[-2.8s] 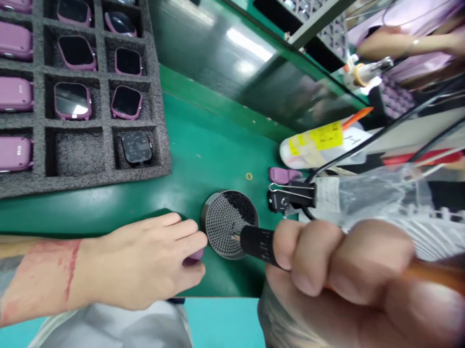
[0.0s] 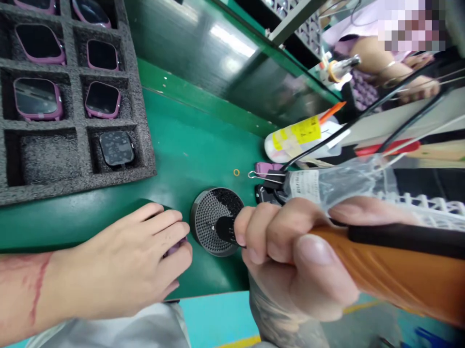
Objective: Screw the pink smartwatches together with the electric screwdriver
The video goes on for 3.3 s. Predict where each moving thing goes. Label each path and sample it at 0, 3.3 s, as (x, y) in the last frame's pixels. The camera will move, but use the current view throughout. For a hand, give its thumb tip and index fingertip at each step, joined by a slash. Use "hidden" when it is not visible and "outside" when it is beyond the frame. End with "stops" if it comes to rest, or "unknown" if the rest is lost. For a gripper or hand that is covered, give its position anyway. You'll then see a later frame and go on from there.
pink smartwatch: (174, 247) (184, 256)
left hand: (183, 262)/(182, 256) (183, 264)/(176, 265)

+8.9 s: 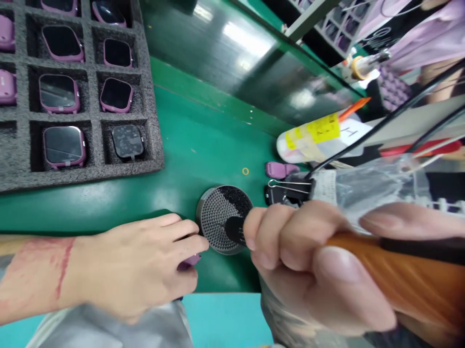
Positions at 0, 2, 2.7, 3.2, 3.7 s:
orange electric screwdriver: (363, 266) (366, 280) (359, 271) (324, 292) (307, 298)
pink smartwatch: (189, 260) (188, 265) (185, 248) stops
left hand: (171, 283)/(176, 278) (182, 277)/(171, 280) (188, 255)/(188, 255) (191, 252)/(181, 260) (193, 254)/(176, 264)
right hand: (329, 242)/(381, 228) (347, 285)/(416, 267) (326, 276)/(389, 265) (238, 311)/(349, 292) (221, 301)/(264, 330)

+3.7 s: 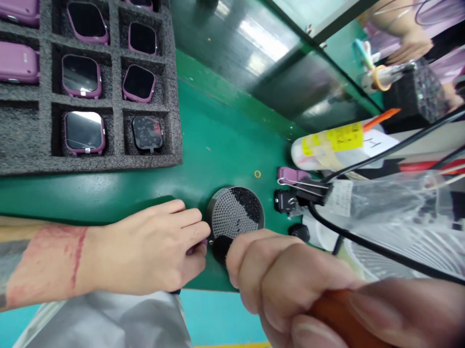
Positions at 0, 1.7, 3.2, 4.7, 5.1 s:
orange electric screwdriver: (338, 311) (344, 320) hidden outside (419, 333)
pink smartwatch: (196, 247) (199, 246) (9, 127) stops
pink smartwatch: (18, 63) (18, 63) hidden (198, 244) (198, 243)
right hand: (236, 303)/(296, 341) (255, 326)/(294, 339) unknown

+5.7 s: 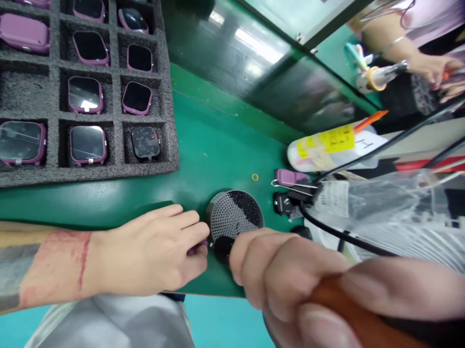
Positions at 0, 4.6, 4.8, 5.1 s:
orange electric screwdriver: (338, 300) (338, 295) (403, 269) (396, 252)
pink smartwatch: (198, 247) (198, 253) (199, 260) (195, 253)
left hand: (199, 253)/(185, 260) (199, 256)/(189, 260) (192, 274)/(187, 270) (198, 258)/(201, 255)
right hand: (303, 297)/(384, 297) outside/(335, 293) (288, 295)/(345, 258) (329, 219)/(391, 216)

